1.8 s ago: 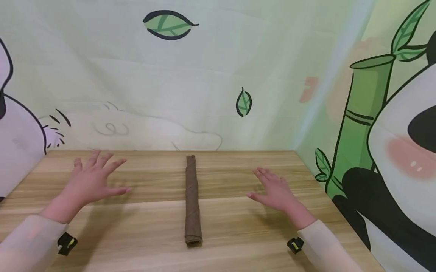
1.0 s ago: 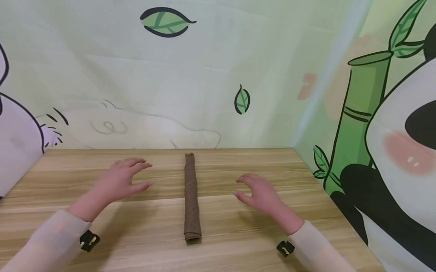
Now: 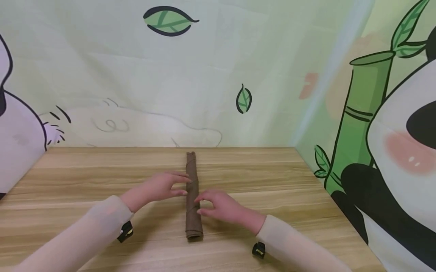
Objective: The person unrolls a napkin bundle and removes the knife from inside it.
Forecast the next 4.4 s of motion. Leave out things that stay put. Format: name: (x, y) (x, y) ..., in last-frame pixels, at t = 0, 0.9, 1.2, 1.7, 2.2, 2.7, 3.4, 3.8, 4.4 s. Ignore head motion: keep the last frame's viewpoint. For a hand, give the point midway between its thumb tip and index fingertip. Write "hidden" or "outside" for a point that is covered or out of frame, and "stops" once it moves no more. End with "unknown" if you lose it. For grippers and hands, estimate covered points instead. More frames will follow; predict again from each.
right hand: (195, 201) (193, 200) (194, 199) (197, 200) (198, 199) (198, 200) (198, 201) (199, 207) (208, 203)

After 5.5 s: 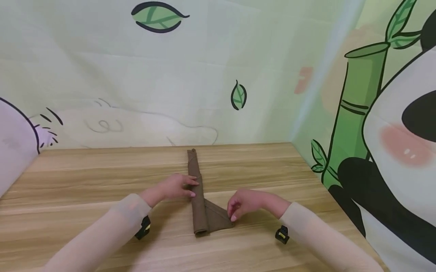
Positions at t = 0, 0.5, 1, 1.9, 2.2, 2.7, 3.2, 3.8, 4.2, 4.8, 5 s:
left hand: (196, 186) (205, 214) (207, 226) (199, 225) (193, 223) (187, 226) (206, 226) (200, 227) (192, 224) (191, 221) (195, 221)
right hand: (227, 212) (219, 205) (210, 207) (211, 207) (215, 206) (221, 204) (208, 206) unknown

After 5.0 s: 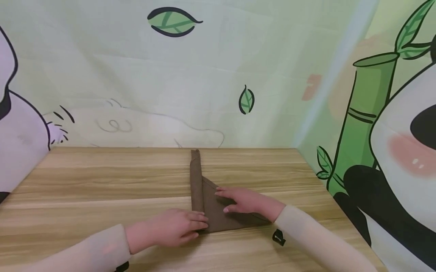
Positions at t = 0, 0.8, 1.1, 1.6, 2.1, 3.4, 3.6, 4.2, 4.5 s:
left hand: (202, 222) (202, 223) (200, 222) (196, 222) (199, 218) (196, 220) (193, 220) (198, 216) (207, 220)

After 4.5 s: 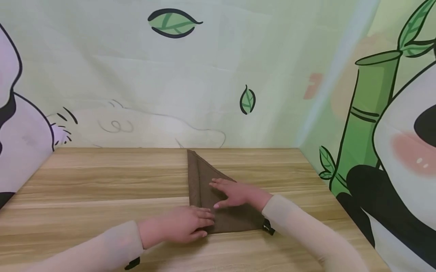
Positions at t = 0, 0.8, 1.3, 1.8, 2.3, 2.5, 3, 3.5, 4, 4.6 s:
left hand: (208, 220) (196, 222) (188, 220) (202, 222) (197, 225) (193, 224) (182, 223) (187, 216) (194, 221) (184, 223)
right hand: (211, 191) (217, 198) (220, 197) (209, 193) (208, 198) (209, 198) (210, 197) (210, 193) (194, 194) (195, 197)

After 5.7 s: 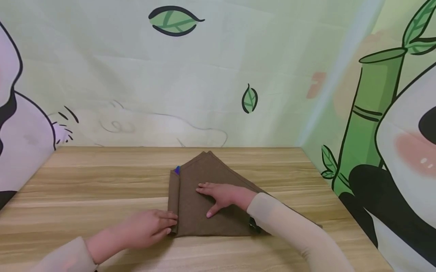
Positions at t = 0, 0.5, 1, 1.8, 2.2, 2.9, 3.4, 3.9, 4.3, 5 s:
iridescent purple table knife: (177, 171) (176, 171) (174, 171) (165, 176) (165, 177) (163, 178) (156, 179) stops
left hand: (177, 219) (187, 219) (177, 220) (162, 220) (169, 221) (159, 220) (147, 221) (150, 217) (155, 215) (150, 215)
right hand: (201, 196) (191, 195) unknown

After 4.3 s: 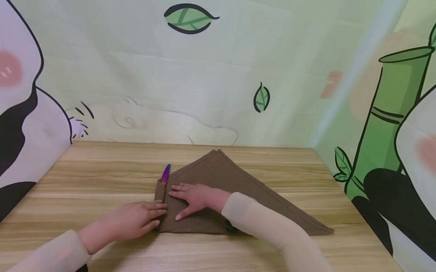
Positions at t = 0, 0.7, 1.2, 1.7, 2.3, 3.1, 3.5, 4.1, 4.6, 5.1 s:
iridescent purple table knife: (165, 177) (164, 177) (157, 181) (156, 183) (156, 183) (147, 186) (144, 188) (143, 188) (136, 190) (133, 194)
left hand: (166, 211) (161, 211) (152, 209) (154, 207) (160, 212) (146, 211) (142, 211) (147, 216) (138, 214) (132, 214)

